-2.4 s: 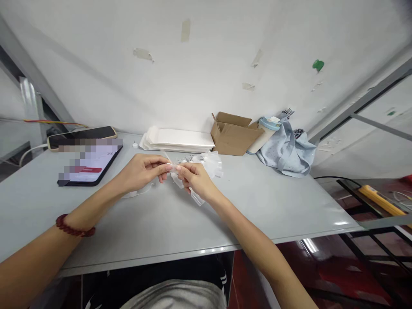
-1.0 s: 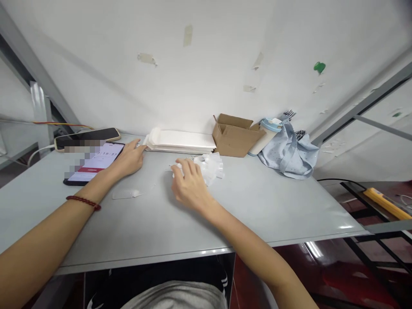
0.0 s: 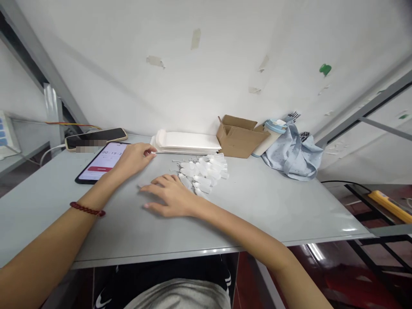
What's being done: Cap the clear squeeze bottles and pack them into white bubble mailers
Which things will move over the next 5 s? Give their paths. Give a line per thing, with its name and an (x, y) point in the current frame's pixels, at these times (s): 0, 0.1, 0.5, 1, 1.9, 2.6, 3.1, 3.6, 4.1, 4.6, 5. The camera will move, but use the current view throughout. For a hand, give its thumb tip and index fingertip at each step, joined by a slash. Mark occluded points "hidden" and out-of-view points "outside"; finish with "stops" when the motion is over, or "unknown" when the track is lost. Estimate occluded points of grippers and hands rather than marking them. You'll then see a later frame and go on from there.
clear squeeze bottle: (156, 187) (157, 187) (175, 176) (185, 174) (187, 173) (186, 174) (188, 172) stops
white needle-tip bottle cap: (153, 154) (154, 154) (161, 154) (178, 165) (184, 168) stops
left hand: (155, 154)/(157, 154) (157, 154)/(158, 153) (166, 156)/(164, 155) (179, 165)/(181, 166) (186, 169)/(183, 171) (180, 169)/(182, 170) (183, 170)/(182, 173) (183, 170)/(180, 172) (184, 170)/(181, 175) (183, 167)/(172, 178) (185, 166)/(178, 175)
right hand: (142, 209)/(139, 190) (150, 204)/(146, 183) (171, 188)/(164, 172) (179, 175)/(175, 173) (178, 177)/(185, 179) (179, 174)/(177, 183) (179, 173)/(185, 186) (180, 172)/(181, 185) (181, 171)/(185, 185) (179, 175)/(181, 174) (184, 170)/(187, 181)

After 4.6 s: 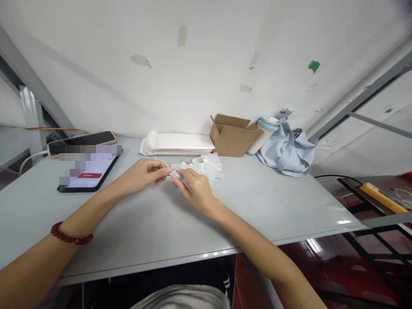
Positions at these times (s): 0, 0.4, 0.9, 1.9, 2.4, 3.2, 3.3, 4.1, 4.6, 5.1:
clear squeeze bottle: (176, 174) (177, 173) (178, 175) (180, 174) (178, 172) (196, 170) (196, 171) (191, 175) stops
white needle-tip bottle cap: (172, 173) (173, 170) (171, 173) (176, 174) (176, 171) (193, 170) (192, 170) (188, 174) stops
left hand: (174, 169)/(163, 181) (176, 169)/(170, 178) (174, 173)/(173, 176) (175, 172)/(174, 179) (175, 168)/(169, 180) (180, 175)/(182, 177) stops
right hand: (171, 178)/(173, 176) (176, 172)/(179, 184) (177, 167)/(175, 184) (178, 164)/(177, 182) (179, 173)/(179, 170) (197, 174)/(193, 167) (197, 175)/(192, 168) (193, 180)/(187, 172) stops

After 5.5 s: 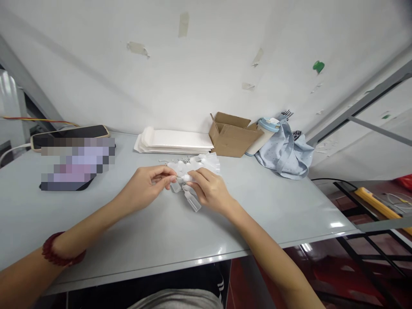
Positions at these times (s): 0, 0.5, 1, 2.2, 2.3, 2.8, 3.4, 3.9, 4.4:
clear squeeze bottle: (189, 179) (186, 182) (187, 180) (153, 158) (152, 158) stops
white needle-tip bottle cap: (186, 178) (184, 181) (183, 179) (147, 162) (146, 161) (142, 159) stops
left hand: (177, 177)/(177, 181) (176, 180)/(175, 187) (177, 179)/(177, 177) (142, 162)/(138, 169) (143, 162)/(142, 168) (171, 177)/(174, 178) (174, 185)/(178, 188) (176, 186)/(173, 196) (176, 186)/(174, 194)
right hand: (190, 182)/(187, 177) (187, 185)/(184, 182) (187, 183)/(184, 177) (184, 202)/(196, 204) (182, 206)/(194, 204) (183, 203)/(189, 204) (186, 189)/(193, 196) (188, 191)/(198, 198) (189, 190)/(199, 197)

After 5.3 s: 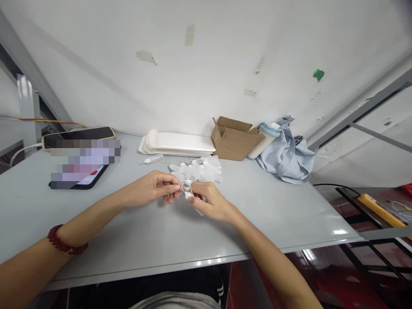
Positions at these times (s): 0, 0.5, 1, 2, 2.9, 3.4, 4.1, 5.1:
clear squeeze bottle: (194, 202) (194, 202) (192, 202) (193, 198) (172, 162) (157, 162) stops
left hand: (185, 188)/(179, 199) (185, 187)/(179, 198) (184, 191)/(178, 202) (184, 186)/(179, 196) (160, 157)/(156, 163) (144, 168)/(140, 175) (171, 170)/(168, 178) (175, 177)/(171, 186)
right hand: (188, 197)/(199, 202) (188, 198)/(200, 203) (188, 201)/(199, 204) (187, 194)/(198, 200) (184, 190)/(184, 183) (170, 210)/(169, 194) (196, 178)/(187, 174) (197, 175)/(193, 169)

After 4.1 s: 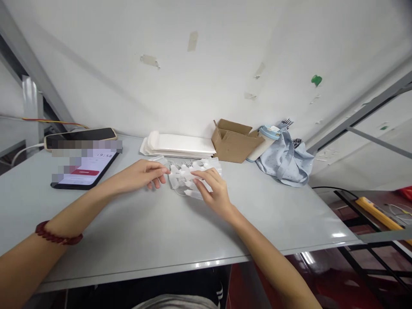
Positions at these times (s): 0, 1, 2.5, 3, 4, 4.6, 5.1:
clear squeeze bottle: (188, 176) (191, 174) (191, 179) (189, 180) (185, 180) (162, 161) (162, 166)
left hand: (172, 171)/(169, 179) (177, 179)/(172, 187) (177, 180)/(173, 188) (177, 181)/(175, 189) (175, 181)/(169, 189) (152, 162)/(146, 168) (154, 173)/(141, 179)
right hand: (197, 179)/(188, 175) (198, 176)/(194, 171) (197, 177)/(193, 173) (196, 179)/(191, 174) (192, 181)/(187, 176) (169, 208)/(170, 185) (161, 211)/(160, 186)

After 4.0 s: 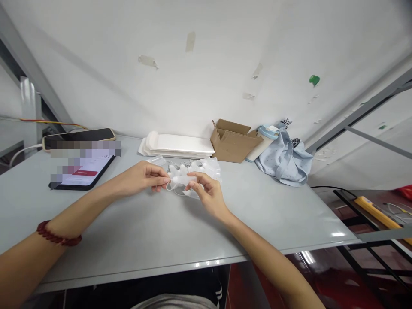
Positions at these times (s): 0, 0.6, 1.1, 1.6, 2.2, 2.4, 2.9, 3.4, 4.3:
clear squeeze bottle: (183, 180) (161, 161) (161, 166) (159, 166) hidden hidden hidden hidden hidden
clear squeeze bottle: hidden hidden hidden hidden (192, 172) (192, 173) (192, 172) (191, 174) (187, 179)
left hand: (174, 181)/(167, 189) (150, 162)/(145, 168) (153, 173)/(140, 179) (153, 170)/(140, 178) (173, 173)/(173, 180) (174, 174)/(168, 183) (172, 169)/(167, 181) (174, 172)/(167, 183) (173, 178)/(168, 187)
right hand: (190, 181)/(186, 176) (167, 208)/(169, 185) (160, 212)/(159, 187) (174, 191)/(171, 185) (197, 173)/(199, 170) (198, 173)/(200, 170) (196, 175)/(199, 171) (195, 176)/(197, 172) (191, 178)/(193, 178)

